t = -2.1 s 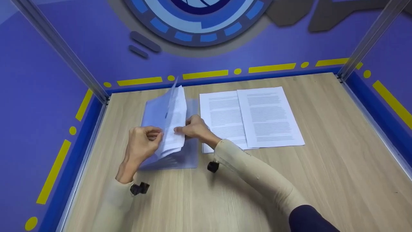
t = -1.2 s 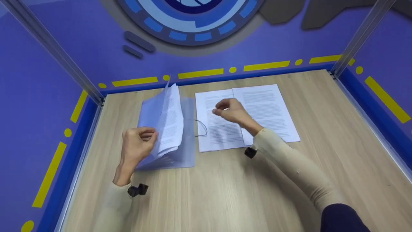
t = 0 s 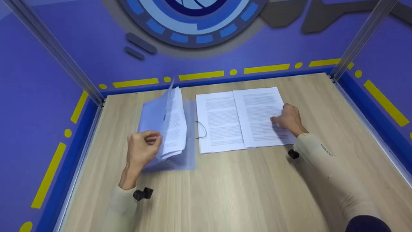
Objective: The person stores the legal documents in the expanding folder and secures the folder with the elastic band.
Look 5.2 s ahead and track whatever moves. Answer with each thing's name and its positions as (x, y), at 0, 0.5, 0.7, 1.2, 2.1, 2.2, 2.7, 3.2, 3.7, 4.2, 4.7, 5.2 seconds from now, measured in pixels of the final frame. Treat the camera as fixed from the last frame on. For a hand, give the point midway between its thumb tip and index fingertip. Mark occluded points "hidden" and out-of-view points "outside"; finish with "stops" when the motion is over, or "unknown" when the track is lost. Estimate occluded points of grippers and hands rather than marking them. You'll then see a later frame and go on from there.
white printed document: (264, 117) (264, 117) (264, 116) (265, 116) (267, 114) (266, 112) (257, 109) (244, 109) (231, 113) (216, 118) (207, 118) (200, 118)
right hand: (279, 117) (282, 118) (282, 117) (290, 114) (292, 114) (291, 112) (282, 109) (271, 107) (256, 108) (241, 111) (232, 111) (224, 112)

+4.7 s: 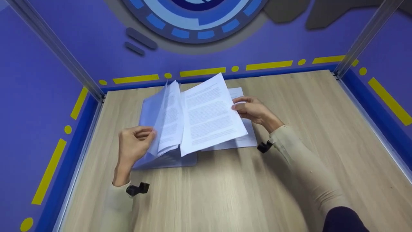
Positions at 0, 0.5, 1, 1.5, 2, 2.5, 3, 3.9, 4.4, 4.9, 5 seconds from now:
white printed document: (208, 115) (201, 115) (194, 118) (191, 120) (189, 122) (187, 121) (186, 120) (183, 119) stops
right hand: (233, 108) (225, 109) (217, 112) (207, 115) (199, 117) (195, 117) (193, 119) (185, 121) (184, 120) (186, 121) (187, 121)

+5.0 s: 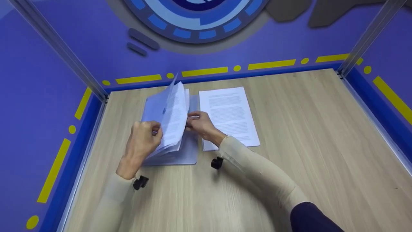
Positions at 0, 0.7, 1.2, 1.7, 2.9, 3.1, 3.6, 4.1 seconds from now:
right hand: (189, 121) (209, 114) (229, 109) (242, 108) (249, 119) (249, 119) (249, 119) (252, 116)

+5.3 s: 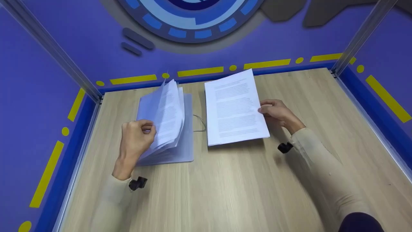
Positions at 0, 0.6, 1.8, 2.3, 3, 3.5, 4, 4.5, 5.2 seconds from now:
white printed document: (234, 109) (226, 109) (216, 112) (214, 112) (211, 111) (208, 111) (203, 112) (203, 114) (198, 115)
right hand: (259, 110) (251, 110) (241, 112) (239, 111) (238, 111) (235, 112) (231, 114) (231, 115) (224, 115)

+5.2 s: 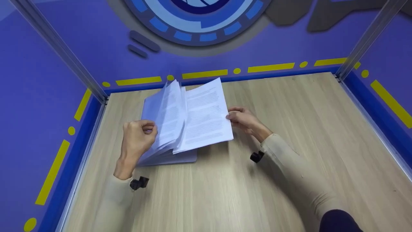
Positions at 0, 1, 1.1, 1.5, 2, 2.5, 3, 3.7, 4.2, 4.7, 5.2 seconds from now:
white printed document: (202, 117) (200, 116) (199, 116) (202, 117) (197, 119) (194, 120) (192, 121) (189, 123) (187, 124) (184, 125) (183, 125)
right hand: (228, 118) (224, 118) (225, 117) (227, 116) (221, 120) (215, 121) (207, 122) (199, 123) (193, 125) (188, 124) (187, 125)

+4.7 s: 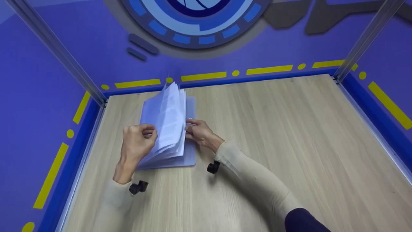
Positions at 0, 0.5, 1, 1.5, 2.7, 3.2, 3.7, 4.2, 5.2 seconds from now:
left hand: (159, 132) (159, 132) (166, 133) (175, 136) (189, 143) (186, 137) (184, 144) stops
right hand: (187, 127) (187, 128) (194, 131) (202, 129) (210, 124) (210, 123) (211, 128) (209, 131) (193, 129)

